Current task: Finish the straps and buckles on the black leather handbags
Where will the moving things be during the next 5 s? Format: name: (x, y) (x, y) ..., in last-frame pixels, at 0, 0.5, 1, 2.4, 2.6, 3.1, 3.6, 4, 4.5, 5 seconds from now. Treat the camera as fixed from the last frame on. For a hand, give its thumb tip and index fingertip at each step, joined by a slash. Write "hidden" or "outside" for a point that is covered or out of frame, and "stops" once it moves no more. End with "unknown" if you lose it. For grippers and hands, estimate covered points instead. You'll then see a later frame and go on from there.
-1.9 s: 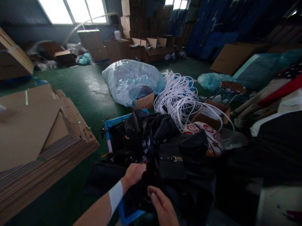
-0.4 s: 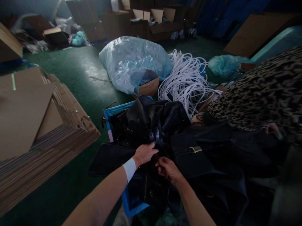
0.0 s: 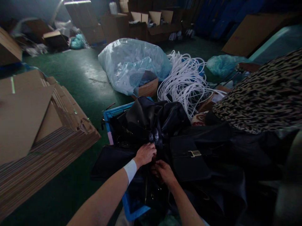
right hand: (152, 164)/(155, 165) (155, 156)/(153, 158) (155, 157)/(154, 153) (154, 158)/(154, 159) (154, 158)/(154, 158) (152, 156)/(150, 158) (161, 150)/(159, 153) (160, 156)/(160, 161) (159, 155)/(154, 155) (151, 158)/(152, 156)

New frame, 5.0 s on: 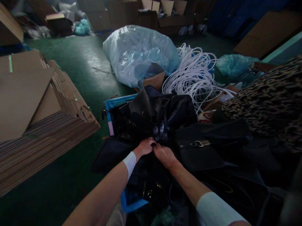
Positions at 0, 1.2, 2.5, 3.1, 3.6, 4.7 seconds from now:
right hand: (152, 150)/(154, 149) (155, 149)/(157, 149) (163, 154)/(159, 153) (162, 157)/(161, 153) (160, 148)/(161, 148) (161, 150)/(161, 151)

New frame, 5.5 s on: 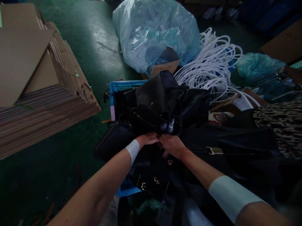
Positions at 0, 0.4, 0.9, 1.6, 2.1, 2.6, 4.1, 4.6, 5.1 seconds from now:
brown leather strap: (165, 153) (166, 152) (163, 149) (164, 149) (165, 150) (162, 145) (158, 149) (159, 142) (154, 134)
left hand: (163, 143)/(163, 141) (163, 143)/(161, 142) (162, 143)/(161, 142) (162, 143)/(161, 142) (163, 143)/(161, 142) (162, 143)/(161, 142) (162, 144)/(161, 140) (160, 142)/(158, 139) (161, 140)/(159, 136)
right hand: (163, 146)/(162, 143) (164, 146)/(163, 143) (164, 139)/(163, 139) (166, 137)/(164, 138) (167, 140)/(164, 140) (164, 139)/(165, 146) (207, 194)/(191, 169) (198, 191)/(192, 170) (166, 166)/(162, 157)

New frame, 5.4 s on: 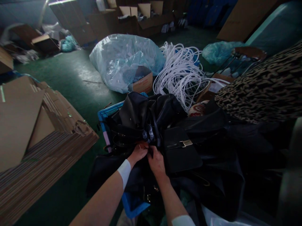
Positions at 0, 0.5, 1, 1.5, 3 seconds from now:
brown leather strap: (143, 145) (150, 157) (148, 160) (154, 160) (150, 167)
black leather handbag with gold clasps: (147, 176) (147, 179) (145, 179) (149, 179) (147, 184)
left hand: (151, 148)/(150, 147) (148, 150)/(149, 151) (153, 152)/(152, 150) (153, 154)/(152, 154) (140, 163)/(145, 154)
right hand: (150, 153)/(149, 147) (155, 170)/(149, 171) (148, 188)/(144, 172) (161, 186)/(155, 168) (154, 175)/(157, 173)

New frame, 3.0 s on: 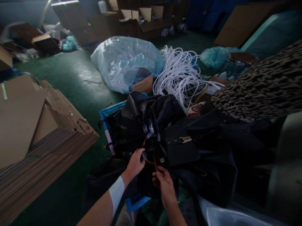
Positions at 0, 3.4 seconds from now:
brown leather strap: (152, 161) (162, 162)
left hand: (142, 159)/(146, 151) outside

